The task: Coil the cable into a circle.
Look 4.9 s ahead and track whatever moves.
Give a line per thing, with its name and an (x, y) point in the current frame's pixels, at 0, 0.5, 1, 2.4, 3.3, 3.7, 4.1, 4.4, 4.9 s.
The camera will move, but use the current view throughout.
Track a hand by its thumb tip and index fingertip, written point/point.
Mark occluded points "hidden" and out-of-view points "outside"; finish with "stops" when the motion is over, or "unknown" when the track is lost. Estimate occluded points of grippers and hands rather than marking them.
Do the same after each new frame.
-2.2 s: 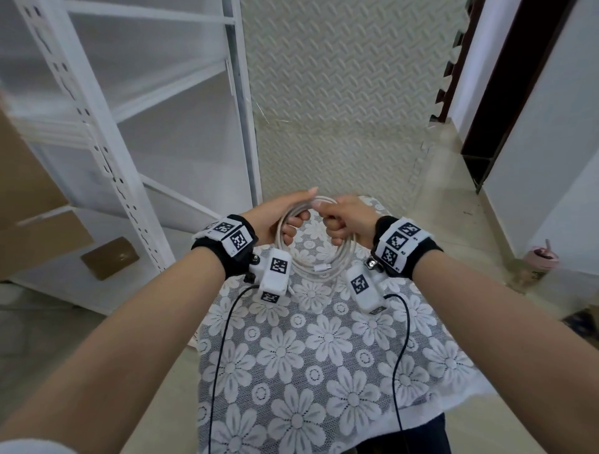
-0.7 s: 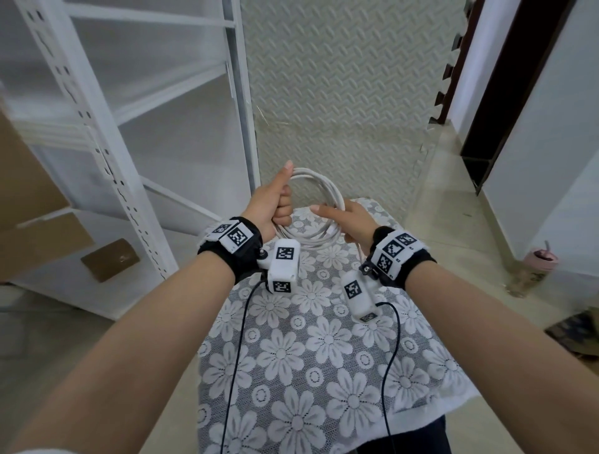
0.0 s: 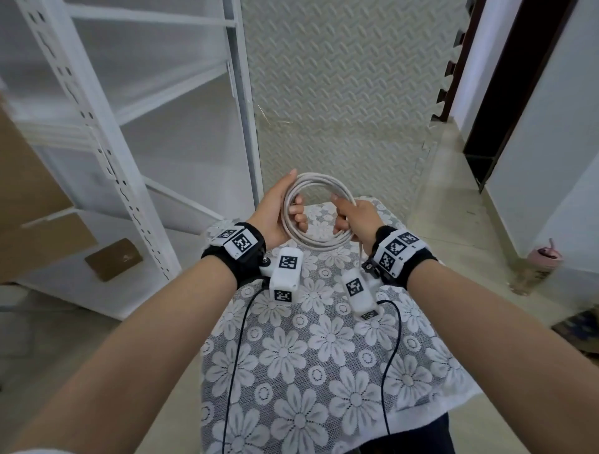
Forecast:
white coiled cable: (319, 212) (313, 250) (313, 239) (315, 244) (311, 250) (290, 260) (266, 262) (255, 264) (249, 263)
left hand: (296, 170)/(296, 202) (329, 203)/(314, 232) (325, 195)/(297, 210) (318, 209)/(304, 225) (315, 215)/(305, 228) (295, 222)/(274, 235) (271, 231)/(248, 239) (262, 234)/(240, 241) (256, 232)/(235, 242)
right hand: (331, 194)/(341, 215) (315, 224)/(322, 236) (312, 213)/(312, 216) (313, 215)/(336, 224) (309, 223)/(321, 226) (287, 233)/(293, 238) (295, 232)/(289, 242) (282, 259)/(282, 263) (285, 264)/(289, 264)

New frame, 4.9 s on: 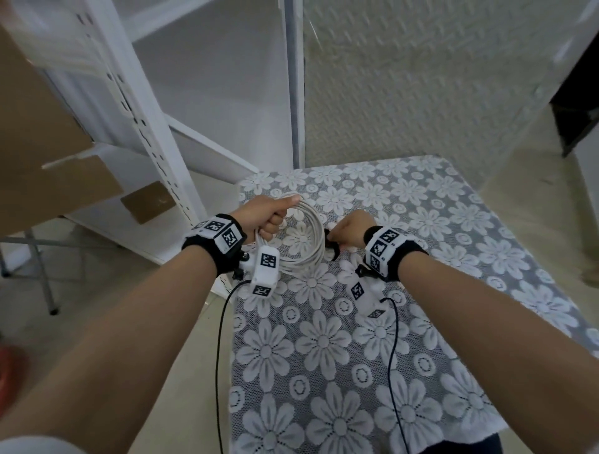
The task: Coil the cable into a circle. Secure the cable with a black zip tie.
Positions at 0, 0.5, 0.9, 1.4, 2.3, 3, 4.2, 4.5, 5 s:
white coiled cable: (291, 236) (320, 238) (368, 233) (381, 228) (383, 224) (375, 221) stops
black cable tie strap: (331, 244) (386, 203) (400, 223) (400, 222) (392, 204) (390, 190) (404, 190) stops
left hand: (301, 198)/(275, 209) (329, 194)/(305, 207) (380, 184)/(360, 204) (396, 165)/(371, 203) (379, 177)/(365, 189) (387, 164)/(374, 181) (393, 161)/(383, 174) (390, 169)/(382, 179) (399, 175)/(378, 200)
right hand: (331, 237)/(335, 237) (388, 217)/(373, 194) (383, 229)/(366, 217) (385, 220)/(365, 206) (375, 203)/(373, 197) (372, 194)/(374, 194) (380, 192)/(385, 194) (382, 195)/(386, 196) (386, 197)/(390, 197)

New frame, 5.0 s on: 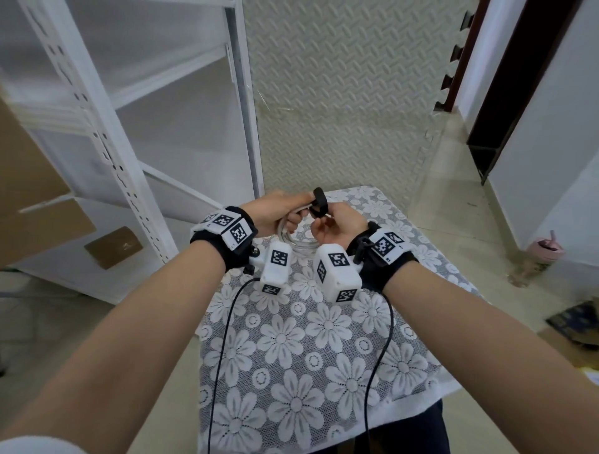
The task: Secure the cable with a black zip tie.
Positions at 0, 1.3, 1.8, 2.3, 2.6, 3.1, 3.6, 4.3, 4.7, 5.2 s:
white coiled cable: (306, 229) (303, 235) (305, 238) (300, 237) (303, 240) (306, 244) (308, 240) (312, 227) (305, 224) (312, 209)
black cable tie strap: (319, 202) (310, 193) (309, 194) (313, 194) (312, 197) (318, 191) (321, 194) (318, 195) (305, 190) (305, 173)
left hand: (317, 193)/(304, 211) (302, 194)/(290, 206) (304, 196)/(294, 211) (302, 202)/(304, 222) (303, 206)/(304, 226) (319, 207)/(317, 223) (317, 210)/(316, 223) (314, 203)/(317, 211) (305, 191)/(306, 203) (305, 169)/(308, 184)
right hand: (313, 210)/(314, 210) (307, 199)/(302, 195) (308, 192)/(310, 196) (312, 199)/(306, 197) (308, 202)/(304, 202) (313, 197)/(308, 194) (315, 198)/(311, 194) (313, 190)/(316, 203) (319, 181)/(317, 175) (318, 192)/(309, 183)

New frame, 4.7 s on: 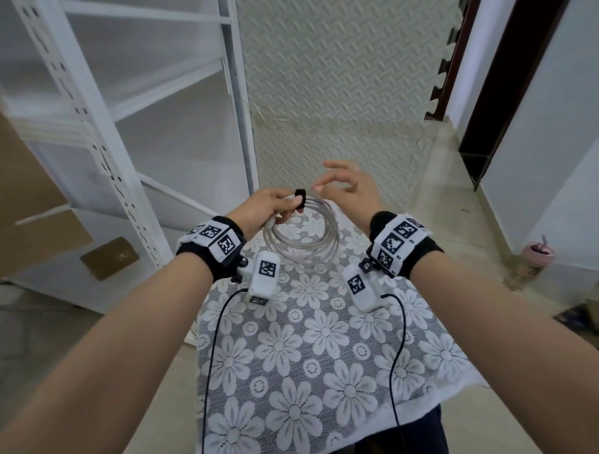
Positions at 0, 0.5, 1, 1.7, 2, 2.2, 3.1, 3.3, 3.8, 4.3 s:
white coiled cable: (301, 231) (308, 217) (309, 223) (308, 228) (310, 229) (310, 230) (316, 240) (313, 243) (321, 235) (318, 238)
black cable tie strap: (300, 198) (300, 182) (301, 187) (300, 197) (303, 199) (303, 197) (308, 202) (305, 212) (315, 196) (313, 203)
left hand: (301, 199)/(302, 211) (300, 178)/(304, 192) (298, 183)/(300, 196) (298, 188)/(299, 200) (301, 190)/(301, 203) (300, 191)/(302, 203) (305, 196)/(304, 209) (309, 206)/(309, 216) (321, 188)/(322, 205) (316, 193)/(318, 206)
right hand: (314, 189)/(312, 183) (313, 200)/(305, 191) (309, 206)/(300, 198) (305, 213)/(299, 206) (309, 213)/(303, 209) (304, 214)/(303, 210) (312, 208)/(310, 208) (313, 211)/(311, 210) (324, 201)/(323, 203) (319, 205)/(317, 206)

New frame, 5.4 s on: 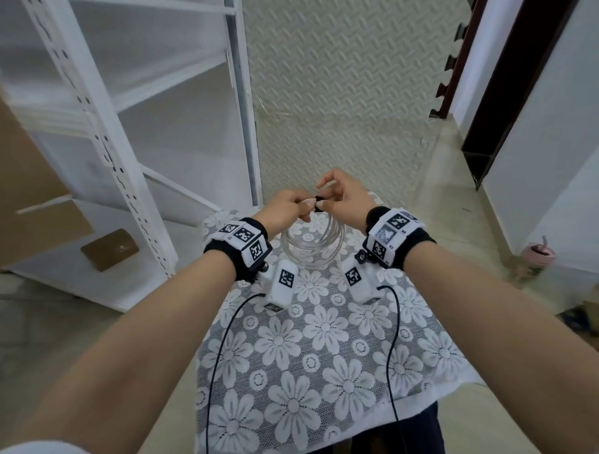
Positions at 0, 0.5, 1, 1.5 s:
white coiled cable: (313, 236) (324, 237) (316, 261) (317, 279)
black cable tie strap: (319, 202) (328, 204) (310, 235) (311, 253)
left hand: (313, 202)/(319, 206) (324, 209)/(322, 215) (300, 244)/(302, 240) (303, 264)/(302, 259)
right hand: (317, 203)/(319, 187) (331, 194)/(323, 205) (325, 241)/(329, 247) (323, 260)/(333, 268)

